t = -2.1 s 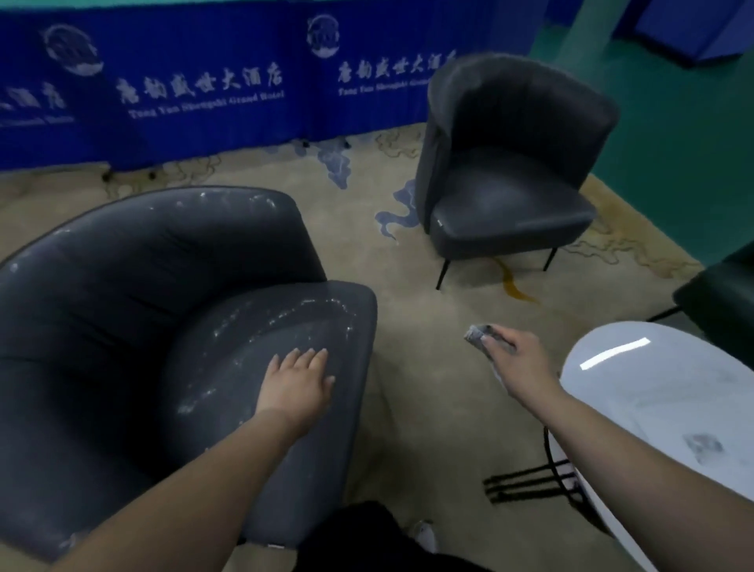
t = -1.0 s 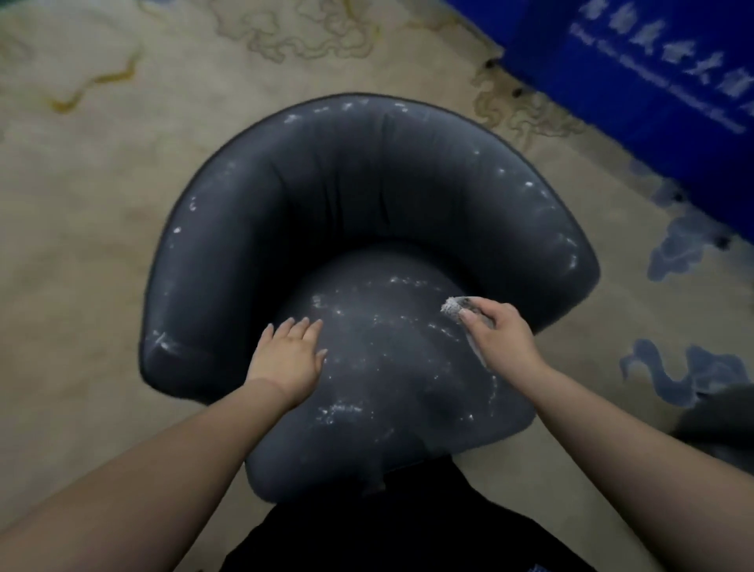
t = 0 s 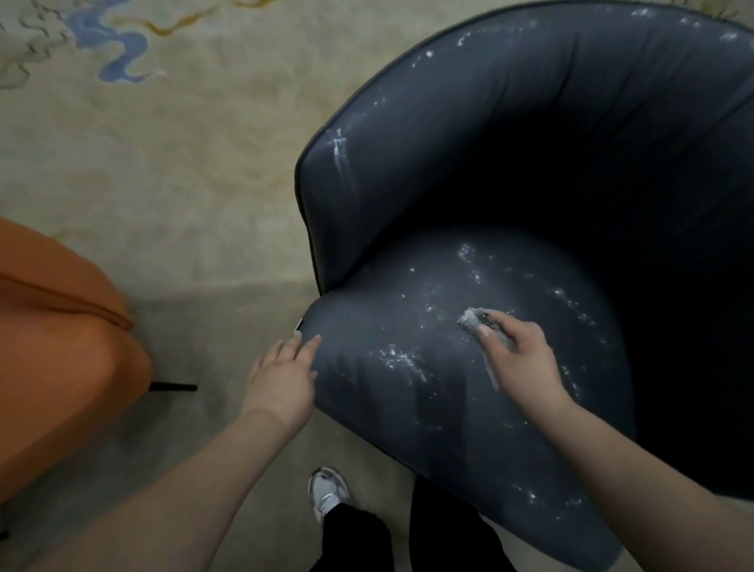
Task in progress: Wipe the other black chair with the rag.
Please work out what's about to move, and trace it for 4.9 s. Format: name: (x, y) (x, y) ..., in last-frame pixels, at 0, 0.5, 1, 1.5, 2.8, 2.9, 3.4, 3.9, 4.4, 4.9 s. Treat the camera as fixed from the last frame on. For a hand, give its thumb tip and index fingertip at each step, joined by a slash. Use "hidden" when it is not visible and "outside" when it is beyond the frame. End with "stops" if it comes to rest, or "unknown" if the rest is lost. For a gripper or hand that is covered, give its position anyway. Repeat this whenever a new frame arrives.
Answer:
small gray rag: (476, 321) (418, 328) (395, 314) (394, 327) (355, 316) (358, 331) (357, 318) (331, 352) (353, 341) (342, 347)
left hand: (314, 363)/(315, 327) (336, 340)/(344, 312) (365, 327)/(370, 296) (367, 327)/(373, 299) (336, 330)/(337, 306) (333, 333)/(333, 308) (312, 341)/(321, 317) (319, 353)/(313, 321) (323, 364)/(314, 326) (323, 361)/(315, 329)
right hand: (481, 327)/(475, 311) (425, 337)/(420, 316) (398, 317)/(394, 299) (399, 334)/(389, 321) (361, 320)/(351, 306) (365, 337)/(353, 327) (362, 317)/(352, 306) (337, 357)/(325, 350) (358, 342)/(347, 335) (350, 350)/(337, 342)

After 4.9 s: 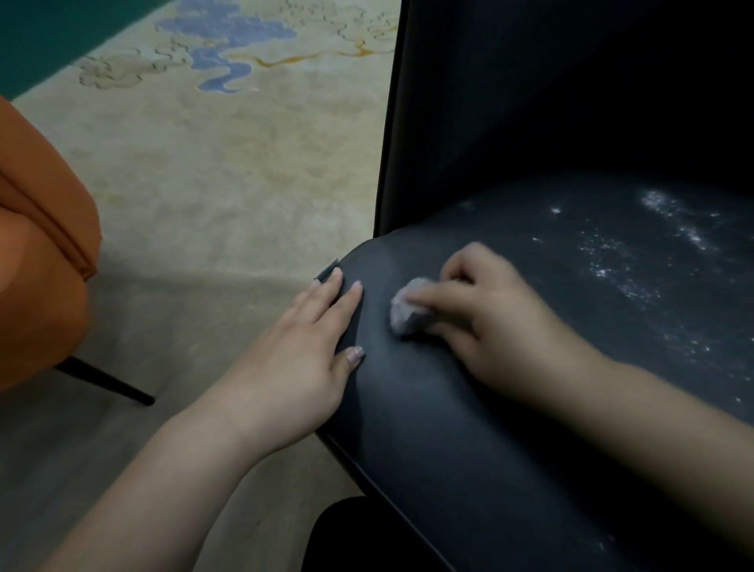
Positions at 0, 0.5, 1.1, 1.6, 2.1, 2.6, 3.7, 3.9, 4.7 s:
small gray rag: (411, 309) (470, 341) (597, 313) (550, 344) (606, 347) (503, 386) (485, 268) (529, 232) (531, 188)
left hand: (363, 336)/(362, 262) (370, 327)/(367, 257) (443, 333)/(427, 255) (468, 327)/(453, 252) (466, 331)/(452, 259) (467, 331)/(453, 257) (471, 321)/(458, 246) (465, 307)/(449, 235) (475, 285)/(454, 222)
right hand: (427, 320)/(404, 296) (467, 381)/(454, 329) (603, 332)/(595, 301) (559, 351)/(546, 320) (603, 359)/(590, 322) (519, 405)/(491, 355) (489, 269)/(482, 234) (530, 233)/(534, 204) (530, 193)/(533, 174)

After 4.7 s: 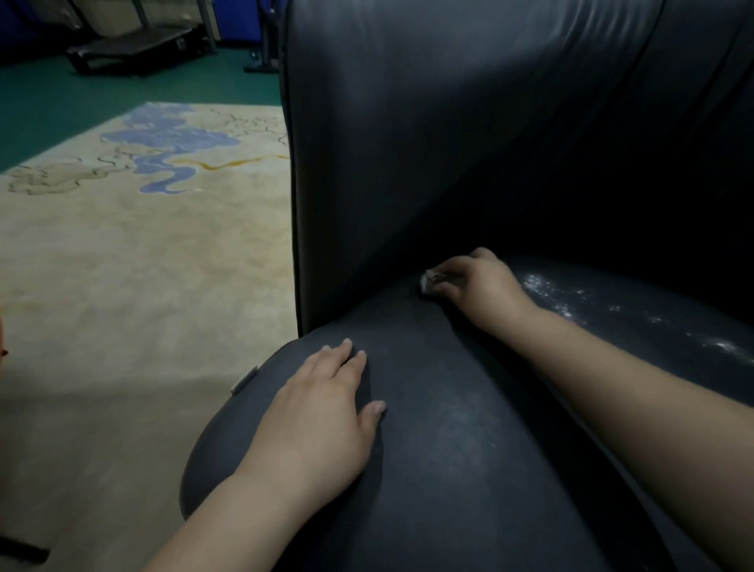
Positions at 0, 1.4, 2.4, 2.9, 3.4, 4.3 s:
small gray rag: (432, 282) (500, 307) (552, 274) (530, 280) (471, 306) (546, 325)
left hand: (384, 383)/(363, 323) (441, 341)/(422, 296) (443, 340)/(427, 296) (442, 341)/(426, 298) (442, 349)/(426, 304) (460, 377)/(434, 313)
right hand: (432, 287)/(433, 270) (506, 318)/(497, 293) (556, 279)/(546, 260) (536, 286)/(528, 266) (482, 312)/(469, 287) (554, 330)/(538, 301)

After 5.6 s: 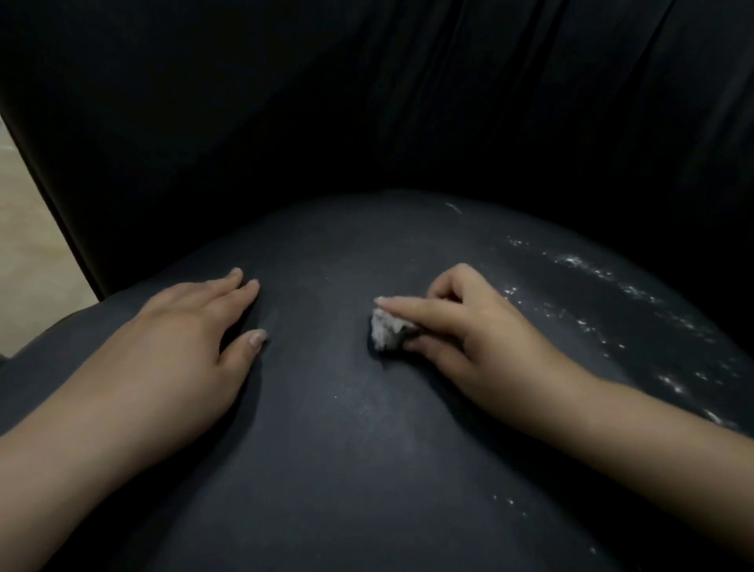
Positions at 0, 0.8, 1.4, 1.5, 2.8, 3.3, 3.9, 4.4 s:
small gray rag: (390, 329) (435, 220) (438, 230) (460, 201) (469, 298) (479, 253) (456, 259) (444, 263)
left hand: (263, 332)/(262, 273) (391, 298)/(378, 239) (394, 299)/(385, 235) (394, 299)/(384, 237) (453, 310)/(444, 246) (430, 318)/(411, 246) (417, 316)/(399, 241) (399, 323)/(378, 258)
right hand: (404, 340)/(378, 300) (446, 232)/(433, 203) (445, 235)/(427, 216) (461, 205)/(453, 189) (481, 307)/(460, 271) (485, 260)/(475, 229) (462, 268)/(447, 239) (446, 273)/(441, 248)

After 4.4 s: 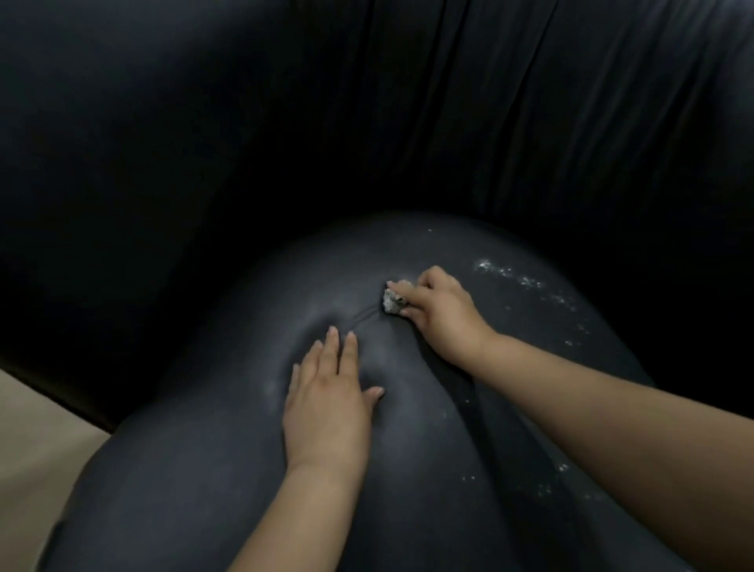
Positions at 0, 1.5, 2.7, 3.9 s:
small gray rag: (396, 298) (509, 264) (486, 293) (443, 259)
left hand: (379, 372)/(346, 318) (432, 285)/(409, 249) (414, 301)/(400, 260) (411, 302)/(397, 262)
right hand: (400, 308)/(390, 284) (513, 270)/(521, 245) (491, 310)/(478, 283) (447, 268)/(433, 253)

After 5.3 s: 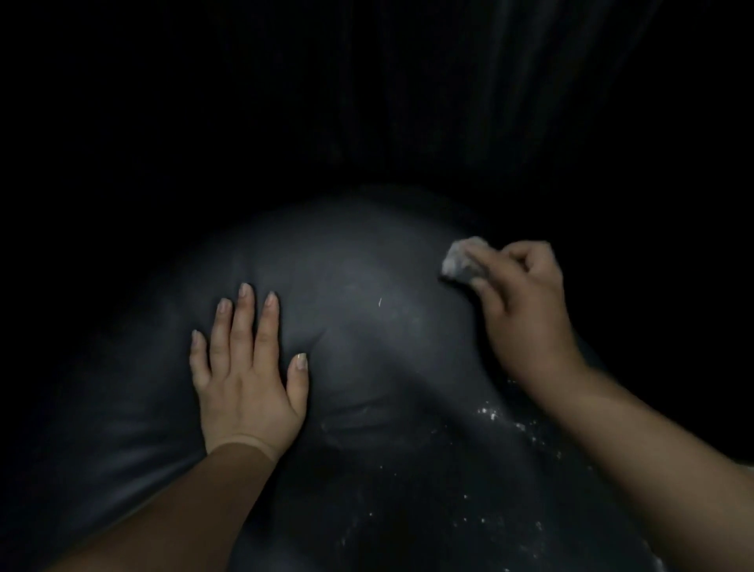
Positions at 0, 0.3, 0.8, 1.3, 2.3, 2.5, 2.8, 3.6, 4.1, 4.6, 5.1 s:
small gray rag: (465, 261) (441, 346) (483, 352) (479, 361) (465, 300) (415, 267) (418, 299) (421, 374) (502, 313) (484, 424) (434, 521)
left hand: (295, 350)/(261, 294) (295, 351)/(261, 298) (298, 351)/(264, 297) (297, 353)/(263, 297) (295, 352)/(263, 296) (296, 349)/(264, 296) (295, 350)/(262, 296) (295, 350)/(262, 296) (296, 350)/(266, 297) (290, 347)/(279, 293) (254, 503)/(236, 432)
right hand: (475, 286)/(463, 250) (457, 365)/(438, 329) (488, 370)/(507, 297) (497, 364)/(496, 337) (456, 318)/(473, 271) (408, 290)/(422, 244) (424, 320)/(416, 276) (428, 397)/(411, 354) (495, 332)/(502, 292) (481, 444)/(489, 400) (432, 540)/(432, 485)

